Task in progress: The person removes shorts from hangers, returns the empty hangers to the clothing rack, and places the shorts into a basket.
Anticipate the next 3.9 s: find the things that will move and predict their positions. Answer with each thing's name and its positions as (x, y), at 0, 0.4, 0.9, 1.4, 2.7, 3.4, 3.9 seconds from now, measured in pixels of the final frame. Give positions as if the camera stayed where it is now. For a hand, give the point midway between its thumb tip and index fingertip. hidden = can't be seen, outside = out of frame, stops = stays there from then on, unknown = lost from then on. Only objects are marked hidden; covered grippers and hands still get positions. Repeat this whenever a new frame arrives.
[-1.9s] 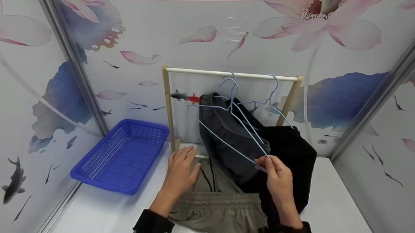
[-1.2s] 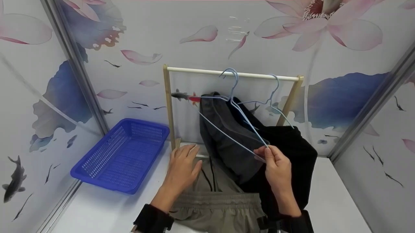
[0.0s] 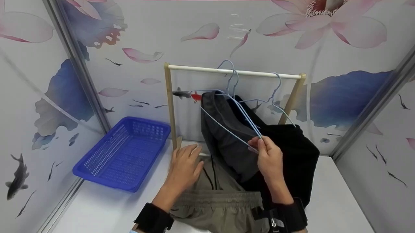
left hand: (205, 154) (204, 156) (204, 157) (204, 157) (201, 160) (198, 164) (199, 171)
right hand: (258, 141) (255, 139) (251, 140) (247, 143) (257, 168) (262, 179) (260, 185)

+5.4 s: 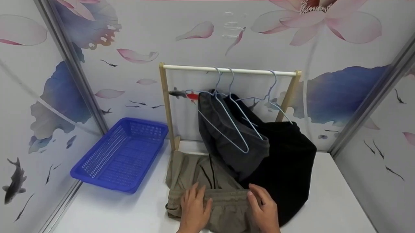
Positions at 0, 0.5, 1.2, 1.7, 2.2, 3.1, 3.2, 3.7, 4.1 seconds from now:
khaki shorts: (210, 193) (210, 193) (209, 193) (208, 192) (208, 192) (204, 192) (204, 192) (202, 194) (200, 194)
left hand: (212, 192) (220, 194) (224, 194) (224, 195) (223, 198) (209, 201) (208, 201) (203, 201) (200, 201)
right hand: (253, 188) (251, 187) (250, 187) (245, 188) (242, 188) (240, 190) (241, 190) (239, 192) (239, 193)

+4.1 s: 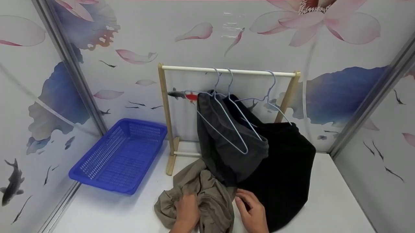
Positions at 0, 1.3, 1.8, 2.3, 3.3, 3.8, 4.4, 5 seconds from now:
khaki shorts: (199, 195) (199, 193) (195, 188) (188, 181) (172, 165) (159, 156) (145, 147) (135, 146)
left hand: (199, 202) (184, 190) (179, 186) (174, 181) (156, 163) (142, 155) (127, 146) (119, 147)

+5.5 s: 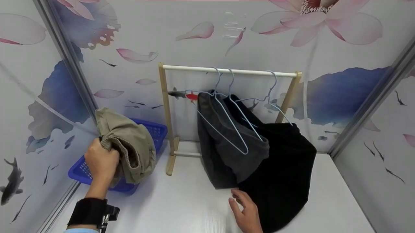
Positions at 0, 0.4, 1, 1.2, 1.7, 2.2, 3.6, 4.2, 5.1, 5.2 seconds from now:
khaki shorts: (127, 146) (123, 147) (122, 158) (122, 164) stops
left hand: (112, 148) (110, 148) (112, 156) (115, 157) (127, 159) (147, 159) (193, 177) (200, 184) (208, 184) (209, 184)
right hand: (233, 193) (233, 194) (233, 194) (232, 194) (233, 194) (234, 192) (242, 186) (243, 187) (256, 180) (257, 179)

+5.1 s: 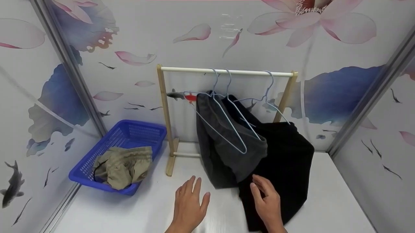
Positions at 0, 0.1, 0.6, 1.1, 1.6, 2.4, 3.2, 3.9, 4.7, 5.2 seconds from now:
left hand: (208, 184) (208, 183) (212, 180) (215, 175) (217, 170) (223, 161) (223, 156) (224, 154) stops
right hand: (255, 179) (256, 177) (263, 169) (268, 162) (271, 155) (265, 142) (257, 134) (252, 133) (256, 131) (259, 131)

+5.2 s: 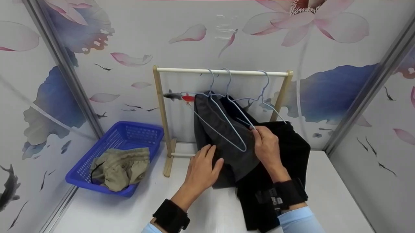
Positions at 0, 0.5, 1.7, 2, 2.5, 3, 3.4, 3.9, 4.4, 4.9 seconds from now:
light blue wire hanger: (233, 111) (236, 108) (244, 110) (244, 113) (247, 120) (247, 126) (248, 132) (248, 140) (243, 151) (242, 159)
dark gray shorts: (226, 142) (228, 140) (234, 138) (233, 139) (234, 143) (233, 148) (232, 152) (232, 158) (231, 165) (231, 170)
right hand: (255, 130) (260, 128) (269, 132) (269, 139) (272, 145) (272, 151) (272, 156) (272, 165) (269, 173) (267, 180)

